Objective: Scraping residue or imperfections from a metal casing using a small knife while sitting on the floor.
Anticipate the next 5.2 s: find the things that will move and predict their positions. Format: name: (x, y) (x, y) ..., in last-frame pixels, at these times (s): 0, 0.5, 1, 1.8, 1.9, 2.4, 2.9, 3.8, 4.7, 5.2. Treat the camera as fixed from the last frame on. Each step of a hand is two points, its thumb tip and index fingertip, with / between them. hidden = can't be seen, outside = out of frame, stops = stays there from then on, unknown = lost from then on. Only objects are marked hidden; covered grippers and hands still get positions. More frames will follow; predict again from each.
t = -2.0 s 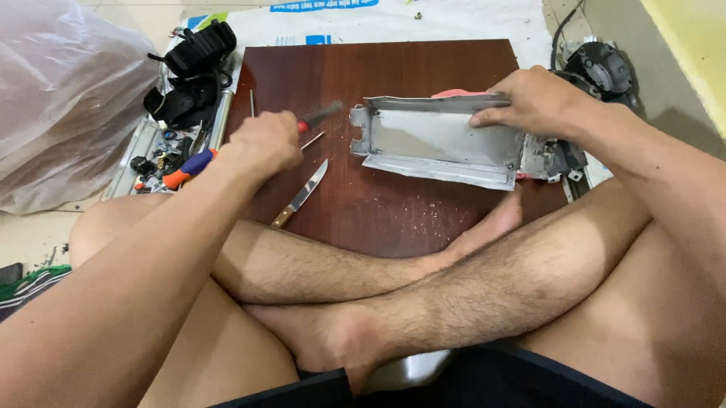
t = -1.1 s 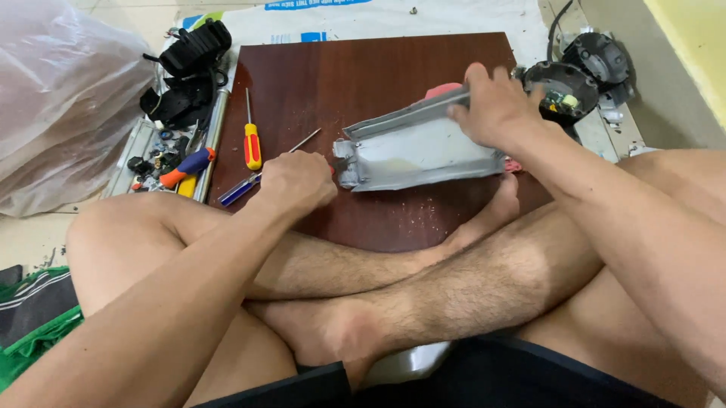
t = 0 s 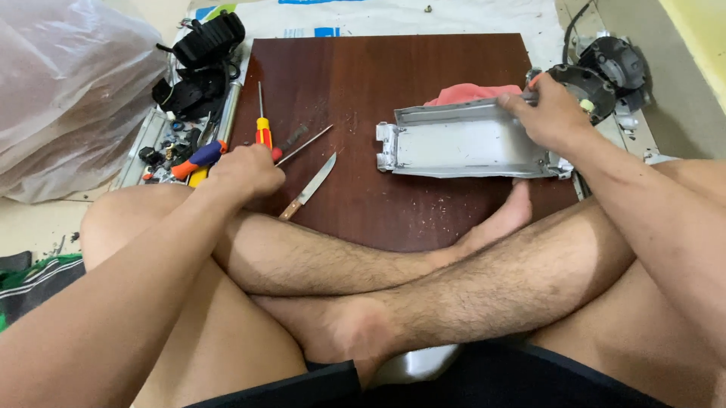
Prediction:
gray metal casing: (465, 143) (458, 150) (458, 148) (444, 160) (441, 161) (434, 153) (432, 155) (430, 154) (416, 166) (415, 153)
red and black pliers: (276, 153) (269, 157) (250, 153) stops
thin blue-handled screwdriver: (288, 156) (288, 156) (288, 156) (288, 156) (288, 156) (288, 156) (288, 156) (278, 178) (344, 154) (355, 195)
orange and blue screwdriver: (200, 159) (200, 159) (200, 159) (200, 159) (200, 159) (191, 147) (245, 145) (237, 151) stops
left hand: (266, 174)/(258, 175) (273, 166)/(244, 153) (300, 203)/(288, 201) (269, 148)/(254, 145) (234, 147)/(214, 137) (242, 161)/(216, 152) (256, 165)/(246, 155) (261, 168)/(255, 172) (360, 163)/(358, 150) (362, 203)/(366, 198)
right hand: (506, 99)/(531, 94) (522, 101)/(535, 100) (410, 150)/(404, 186) (446, 174)/(450, 169) (446, 170)/(459, 165) (458, 169)/(469, 159) (460, 176)/(471, 161) (462, 183)/(470, 159) (432, 167)/(455, 176) (444, 179)/(455, 162)

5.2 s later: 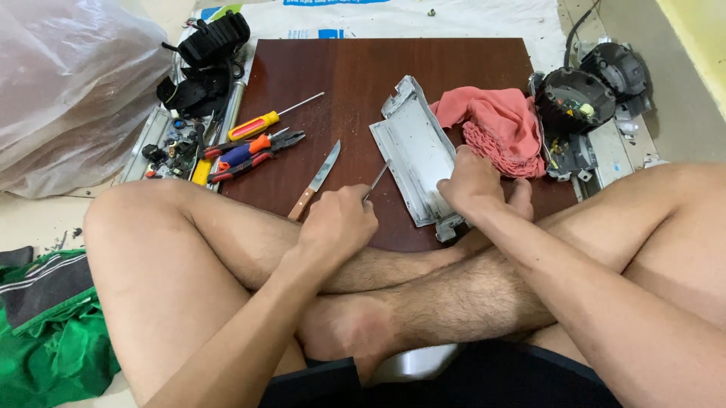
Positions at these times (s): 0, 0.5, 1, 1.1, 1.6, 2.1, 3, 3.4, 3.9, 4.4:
gray metal casing: (417, 156) (417, 156) (414, 157) (414, 157) (408, 173) stops
thin blue-handled screwdriver: (366, 195) (380, 202) (389, 190) (389, 184) (409, 178) (419, 170) (424, 202) (424, 193) (428, 180) (426, 193)
left hand: (366, 205)/(370, 201) (371, 223)/(377, 224) (387, 208)/(390, 208) (390, 208)/(394, 202) (403, 193)/(405, 186) (429, 195)/(416, 197) (433, 236)/(433, 243) (428, 226)/(431, 228) (462, 238)/(441, 221) (434, 229)/(435, 233)
right hand: (446, 183)/(457, 166) (444, 184)/(455, 163) (440, 187)/(452, 162) (436, 182)/(453, 160) (434, 186)/(447, 192) (444, 196)/(445, 209) (432, 203)/(442, 200) (437, 202)/(441, 204) (439, 197)/(440, 200) (438, 200)/(443, 206)

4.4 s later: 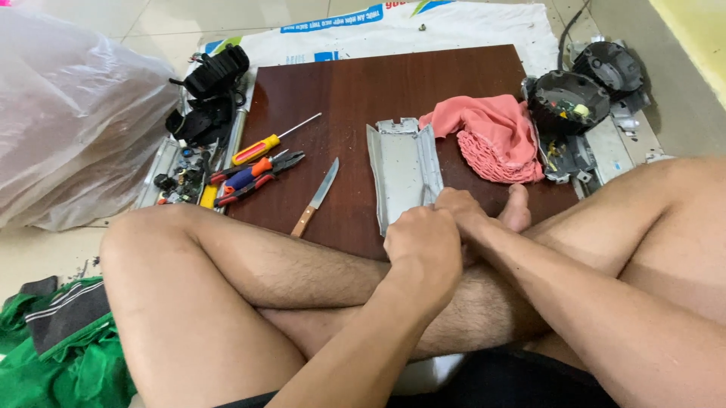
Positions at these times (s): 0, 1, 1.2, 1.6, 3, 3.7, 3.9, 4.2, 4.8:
thin blue-handled screwdriver: (424, 199) (419, 192) (425, 200) (425, 192) hidden (414, 169) (418, 168) (421, 160) (423, 174)
left hand: (433, 234)/(434, 238) (428, 228)/(423, 223) (436, 240)/(430, 233) (429, 224)/(421, 216) (420, 175)/(415, 177) (411, 207)/(408, 198) (412, 201)/(412, 195) (412, 190)/(415, 193) (417, 203)/(418, 209)
right hand: (440, 205)/(446, 211) (439, 209)/(443, 215) (437, 207)/(446, 213) (436, 208)/(443, 216) (432, 219)/(442, 226) (429, 222)/(451, 227) (432, 221)/(453, 227) (436, 217)/(454, 225) (433, 222)/(452, 227)

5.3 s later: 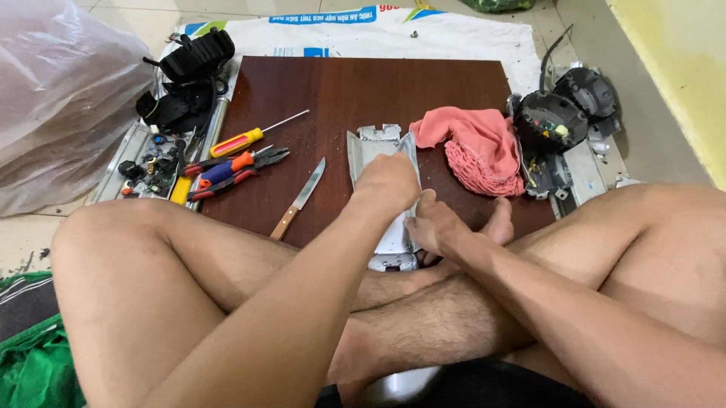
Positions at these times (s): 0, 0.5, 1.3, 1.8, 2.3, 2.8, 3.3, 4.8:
gray metal casing: (385, 197) (386, 199) (387, 197) (407, 182) (424, 174) (430, 170) (430, 146) (486, 119)
small wooden-handled knife: (298, 201) (298, 201) (298, 201) (298, 201) (298, 201) (308, 192) (290, 148) (428, 190)
thin blue-handled screwdriver: (399, 150) (408, 151) (411, 152) (337, 157) (271, 162) (284, 174) (284, 147) (291, 183)
pink cloth: (475, 146) (475, 146) (475, 146) (475, 146) (475, 146) (475, 146) (475, 146) (405, 195)
left hand: (404, 183)/(396, 184) (405, 186)/(406, 185) (412, 200)/(411, 194) (402, 195)/(394, 188) (273, 188)/(273, 176) (305, 206)/(299, 198) (289, 178)/(292, 166) (425, 211)/(416, 208)
right hand: (410, 218)/(426, 210) (409, 218)/(426, 215) (410, 222)/(423, 217) (429, 210)/(450, 193) (448, 174)/(459, 156) (412, 177)/(393, 187) (427, 164)/(434, 180) (504, 142)/(510, 123)

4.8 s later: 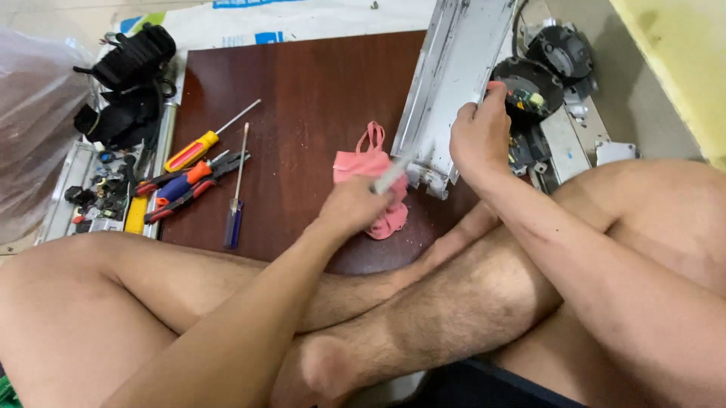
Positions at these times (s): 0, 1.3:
gray metal casing: (456, 91) (453, 119)
small wooden-handled knife: (383, 184) (277, 154)
pink cloth: (371, 185) (343, 189)
left hand: (398, 198)/(391, 194) (294, 156)/(286, 164)
right hand: (477, 114)/(483, 92) (474, 132)/(480, 115)

